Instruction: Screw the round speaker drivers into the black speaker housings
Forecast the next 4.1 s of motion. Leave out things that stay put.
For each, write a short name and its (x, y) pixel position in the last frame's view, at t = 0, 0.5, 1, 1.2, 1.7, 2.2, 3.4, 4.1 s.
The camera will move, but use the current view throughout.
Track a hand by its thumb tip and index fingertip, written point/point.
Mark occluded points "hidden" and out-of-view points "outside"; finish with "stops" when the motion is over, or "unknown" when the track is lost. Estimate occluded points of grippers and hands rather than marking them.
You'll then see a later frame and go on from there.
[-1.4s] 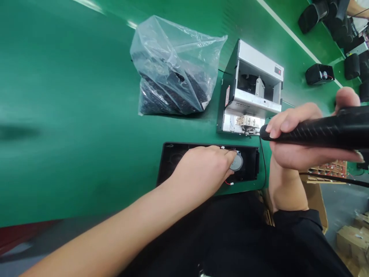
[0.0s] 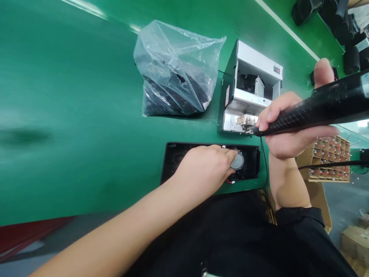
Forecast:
black electric screwdriver: hidden (312, 174) (298, 173) (291, 173) (303, 211) (319, 182) (310, 114) (283, 151)
left hand: (225, 169)/(229, 161) (226, 168)/(228, 161) (226, 171)/(227, 163) (227, 170)/(228, 162) (225, 170)/(229, 163) (228, 168)/(236, 158) (226, 183)/(225, 185) (224, 181)/(226, 183)

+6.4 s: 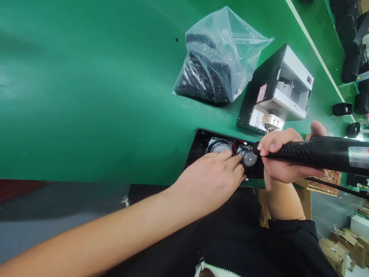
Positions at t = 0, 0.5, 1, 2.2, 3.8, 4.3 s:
black electric screwdriver: (320, 152) (339, 178) (344, 182) (327, 152) (307, 145) (361, 123)
left hand: (243, 170)/(237, 171) (243, 158)/(241, 156) (242, 163)/(243, 167) (241, 181)/(245, 166) (237, 173)/(239, 167) (232, 169)/(225, 180)
right hand: (338, 187)/(321, 125) outside outside (349, 180)/(322, 128) (326, 183)/(299, 115) outside/(357, 95)

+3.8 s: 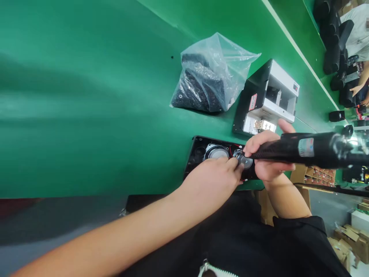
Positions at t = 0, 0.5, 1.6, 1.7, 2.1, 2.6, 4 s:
black electric screwdriver: (294, 148) (335, 128) (297, 189) (292, 189) (290, 183) hidden (321, 160)
left hand: (235, 177)/(237, 172) (229, 174)/(223, 185) (224, 174)/(217, 180) (223, 175)/(217, 181) (223, 176)/(218, 180) (223, 175)/(218, 182) (214, 163)/(221, 156)
right hand: (312, 181)/(286, 121) (349, 152)/(330, 104) (304, 202)/(307, 165) (292, 188)/(296, 163) (310, 207)/(287, 160) unknown

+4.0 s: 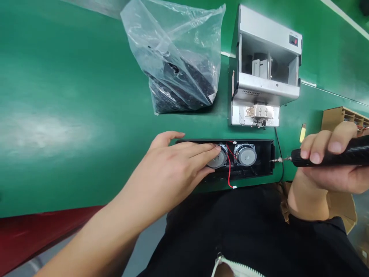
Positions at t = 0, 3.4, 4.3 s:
black electric screwdriver: (349, 152) hidden outside
left hand: (210, 163)/(221, 153) (211, 164)/(222, 152) (209, 179)/(218, 162)

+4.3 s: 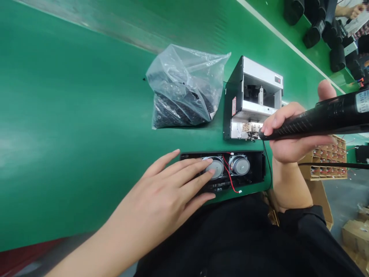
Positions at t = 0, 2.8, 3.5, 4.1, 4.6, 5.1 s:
black electric screwdriver: (323, 119) hidden (278, 147) (267, 122) (261, 132) (253, 143)

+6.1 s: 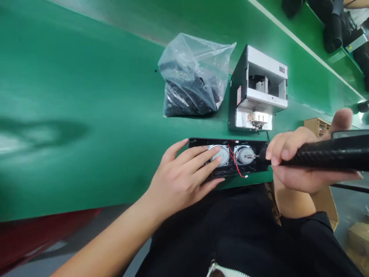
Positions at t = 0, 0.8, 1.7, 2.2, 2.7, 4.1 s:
black electric screwdriver: (329, 154) (280, 162) (271, 202) (269, 185) (267, 180) (286, 134)
black speaker housing with two round drivers: (229, 158) (229, 157) (234, 159) (233, 157) (230, 159) (248, 159)
left hand: (218, 172)/(222, 161) (221, 175)/(223, 161) (224, 179)/(225, 163) (220, 176)/(223, 162) (216, 174)/(222, 161) (234, 176)/(219, 134)
right hand: outside/(345, 118) (312, 193)/(263, 137) (258, 209)/(245, 169) (242, 201)/(217, 165) (263, 205)/(237, 143) (323, 161)/(264, 114)

